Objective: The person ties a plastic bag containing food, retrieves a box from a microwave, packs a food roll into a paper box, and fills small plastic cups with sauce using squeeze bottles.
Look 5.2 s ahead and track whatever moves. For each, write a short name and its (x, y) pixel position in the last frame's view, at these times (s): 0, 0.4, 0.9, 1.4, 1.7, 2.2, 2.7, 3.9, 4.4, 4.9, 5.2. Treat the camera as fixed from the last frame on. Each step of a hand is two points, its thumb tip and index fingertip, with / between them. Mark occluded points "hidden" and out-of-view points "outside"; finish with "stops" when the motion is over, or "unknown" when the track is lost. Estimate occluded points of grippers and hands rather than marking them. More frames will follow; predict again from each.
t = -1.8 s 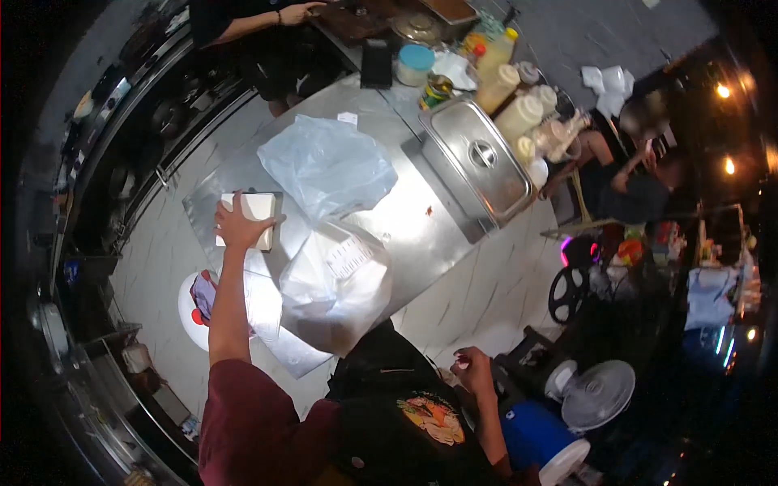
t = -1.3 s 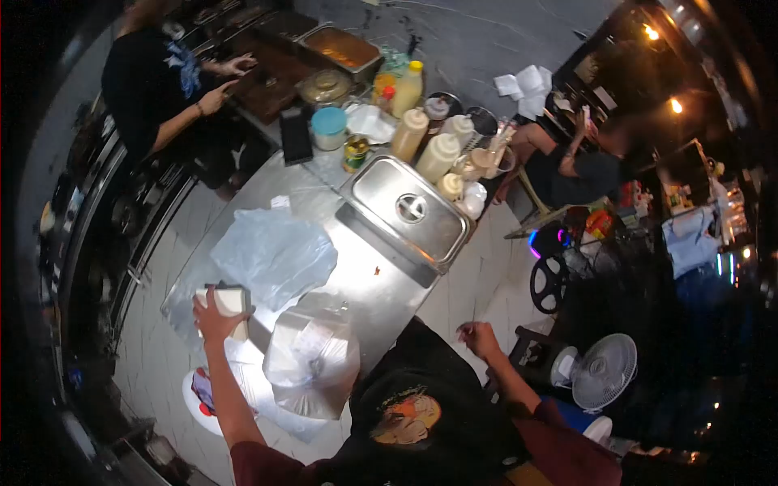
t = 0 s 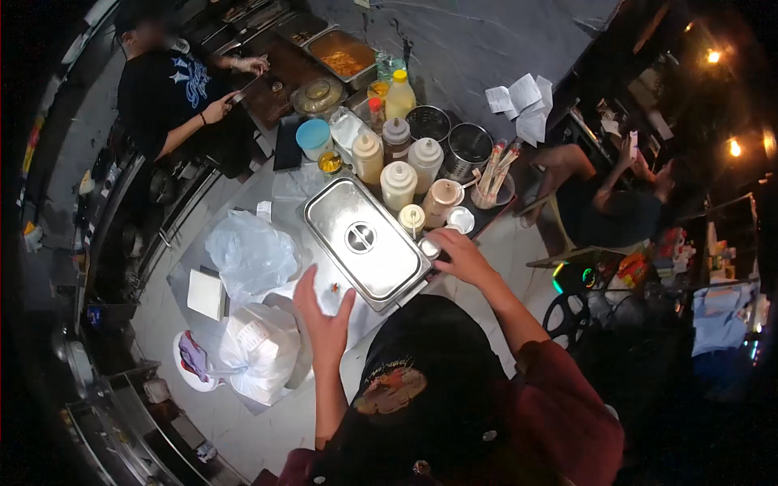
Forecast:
clear plastic sauce cup with hinged lid: (430, 248) (436, 243) (472, 228) (479, 237) (474, 245) (503, 252) (580, 243) (517, 249) (449, 248) (473, 256) (458, 239)
left hand: (352, 296)/(315, 270) (402, 288)/(383, 265) (460, 240)/(459, 240) (462, 241)/(467, 243) (455, 252)/(459, 250) (488, 259)/(490, 251) (572, 249)/(572, 240) (494, 263)/(493, 259) (437, 279)/(438, 271) (464, 299)/(438, 270) (481, 273)/(440, 238)
right hand: (436, 263)/(430, 238) (442, 255)/(444, 230) (477, 244)/(472, 213) (479, 251)/(474, 224) (481, 256)/(476, 229) (512, 263)/(512, 237) (578, 252)/(585, 225) (539, 253)/(536, 235) (446, 255)/(437, 237) (465, 226)/(460, 233) (464, 203)/(453, 219)

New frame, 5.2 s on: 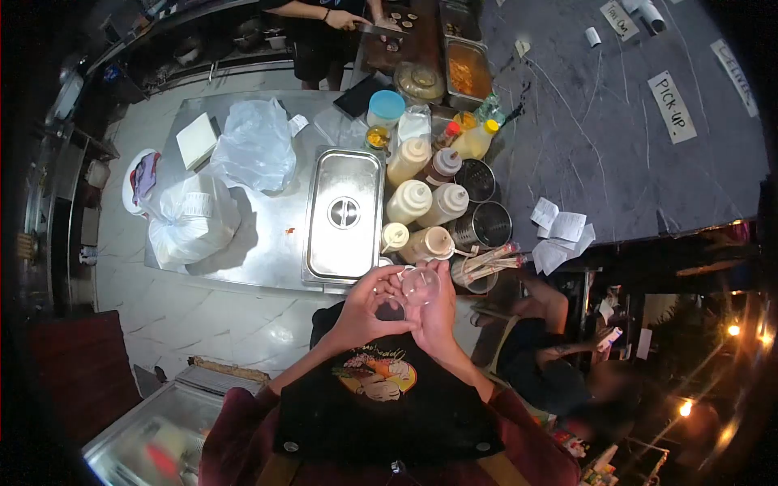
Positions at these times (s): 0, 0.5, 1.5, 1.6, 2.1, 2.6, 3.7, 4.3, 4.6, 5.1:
clear plastic sauce cup with hinged lid: (417, 287) (415, 292) (384, 274) (390, 271) (373, 262) (381, 266) (393, 273) (375, 271) (359, 255) (331, 257)
nearly empty squeeze bottle with pinkish cap: (428, 244) (428, 244) (513, 249) (499, 247) (488, 164) (488, 165) (524, 180) (468, 245) (437, 242) (425, 243)
left hand: (409, 329)/(404, 272) (418, 317)/(424, 272) (420, 273)/(400, 259) (424, 274)/(403, 255) (402, 271)/(383, 244) (415, 281)/(389, 245) (428, 279)/(405, 258) (417, 272)/(395, 260) (400, 252)/(377, 245) (373, 253)/(349, 247)
right hand: (447, 264)/(427, 268) (411, 272)/(401, 274) (471, 274)/(499, 219) (490, 269)/(505, 209) (491, 176)/(450, 155) (479, 188)/(441, 167) (511, 197)/(489, 173) (449, 268)/(464, 228) (417, 259)/(437, 228) (490, 247)/(485, 233)

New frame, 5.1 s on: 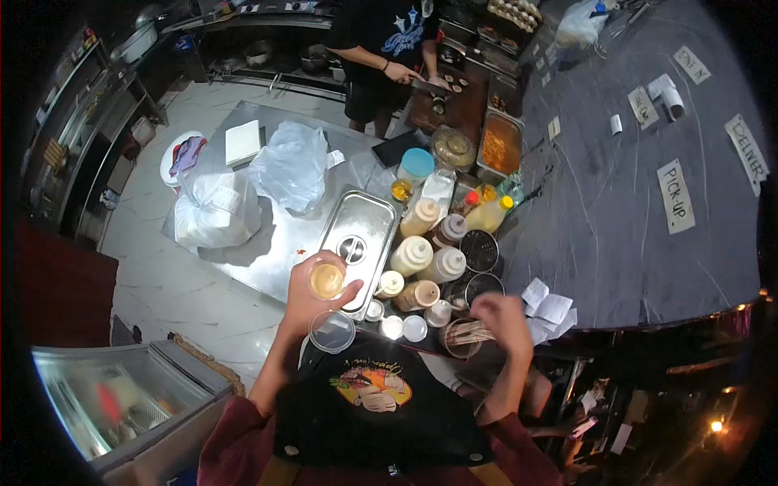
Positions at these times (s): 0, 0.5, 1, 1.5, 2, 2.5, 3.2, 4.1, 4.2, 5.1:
clear plastic sauce cup with hinged lid: (325, 278) (297, 284) (281, 279) (298, 284) (309, 269) (306, 282) (303, 308) (325, 304) (325, 303) (322, 297)
full squeeze bottle of tan sauce: (419, 217) (417, 217) (412, 213) (434, 186) (458, 163) (487, 104) (463, 45) (487, 105) (487, 106) (491, 101)
left hand: (361, 286)/(343, 275) (334, 289)/(310, 273) (317, 279)/(293, 267) (337, 294)/(320, 275) (366, 308)/(347, 276) (361, 369)/(349, 292) (364, 398)/(350, 301) (370, 381)/(361, 300) (369, 380)/(362, 298) (364, 366)/(361, 287)
right hand: (473, 312)/(472, 298) (437, 232)/(407, 213) (421, 234)/(399, 209) (441, 198)/(436, 165) (437, 214)/(434, 123) (438, 132)/(404, 103) (347, 116)/(303, 158) (353, 140)/(349, 129) (361, 144)/(354, 131) (365, 155)/(356, 157)

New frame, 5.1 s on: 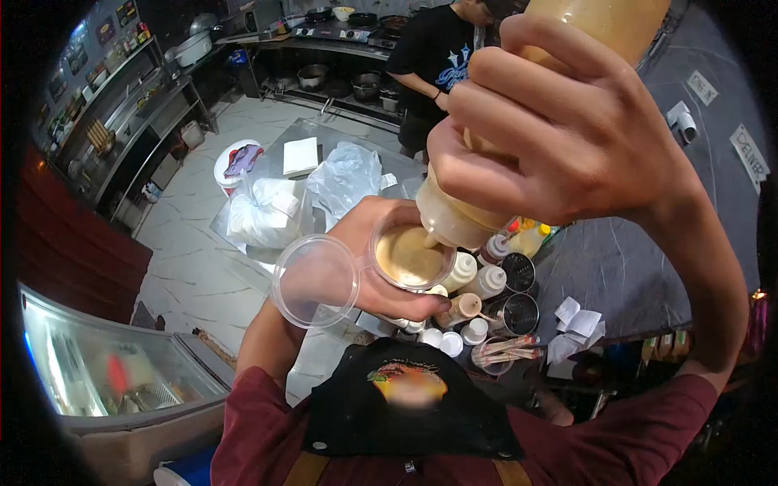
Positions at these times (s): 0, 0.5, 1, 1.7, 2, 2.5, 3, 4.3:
clear plastic sauce cup with hinged lid: (411, 253) (411, 251) (410, 252) (408, 249) (409, 245) (405, 248) (403, 253) (374, 245)
full squeeze bottle of tan sauce: (539, 112) (539, 111) (540, 111) (539, 109) (539, 108) (534, 109) (539, 117) (474, 207)
left hand: (438, 312)/(441, 249) (439, 314)/(441, 250) (437, 315)/(439, 249) (440, 312)/(434, 248) (441, 307)/(437, 245) (436, 293)/(430, 247) (436, 296)/(428, 256) (397, 254)/(388, 239)
right hand: (468, 139)/(474, 133) (472, 137)/(475, 134) (472, 131)/(475, 135) (476, 124)/(477, 133) (483, 122)/(477, 131) (497, 135)/(479, 115) (503, 139)/(487, 119) (474, 211)/(474, 182)

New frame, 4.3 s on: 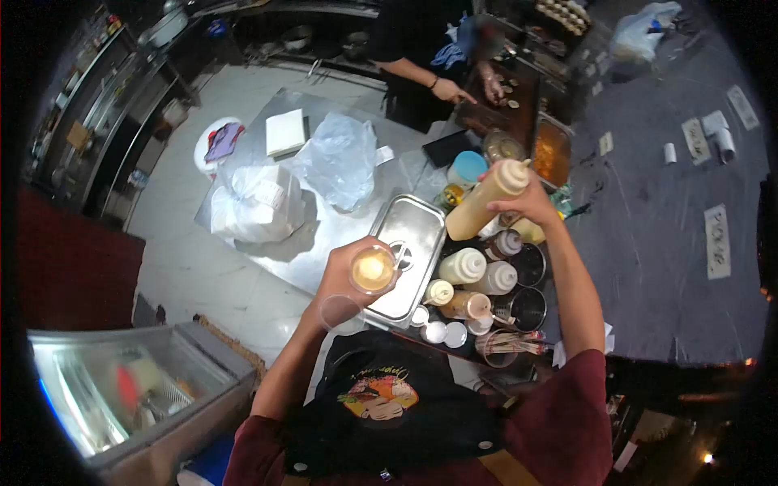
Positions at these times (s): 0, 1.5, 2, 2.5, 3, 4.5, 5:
clear plastic sauce cup with hinged lid: (373, 269) (329, 287) (231, 309) (211, 286) (244, 202) (228, 180) (246, 169)
full squeeze bottle of tan sauce: (486, 200) (471, 235) stops
left hand: (401, 279)/(390, 261) (359, 287)/(341, 274) (252, 319)/(240, 296) (226, 283)/(212, 270) (235, 217)/(246, 192) (230, 170)/(235, 176) (117, 118)/(127, 115)
right hand: (488, 212)/(489, 176) (350, 362)/(334, 349) (242, 360)/(231, 351) (209, 284)/(223, 267) (248, 204)/(250, 202) (234, 176)/(239, 177) (248, 164)/(254, 168)

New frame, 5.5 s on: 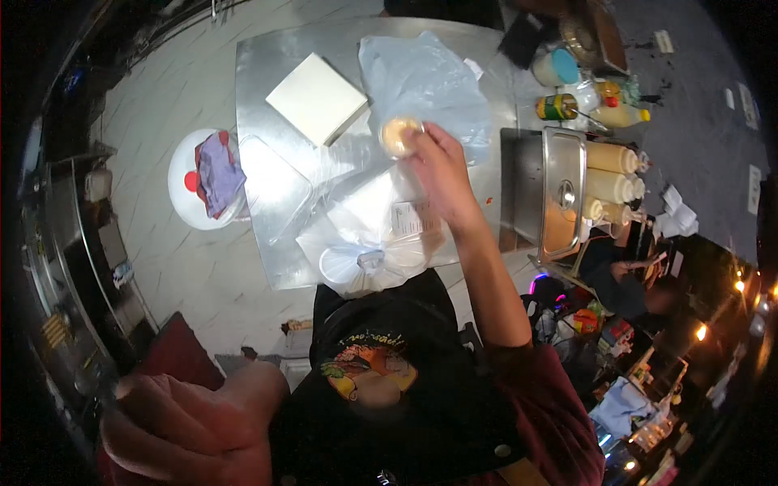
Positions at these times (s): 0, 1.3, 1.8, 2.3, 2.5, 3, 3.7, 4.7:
white paper box: (316, 100) (336, 101) (337, 102) (316, 106) (309, 108) (312, 103) (335, 101) (336, 105)
clear plastic sauce cup with hinged lid: (400, 136) (368, 124) (368, 130) (370, 108) (353, 107) (344, 117) hidden hidden
right hand: (410, 130)/(402, 128) (374, 123)/(365, 104) (374, 128)/(360, 107) (375, 107)/(371, 105) (358, 106)/(357, 102) (343, 109)/(347, 106) (360, 92)/(358, 86) (358, 104)/(361, 97)

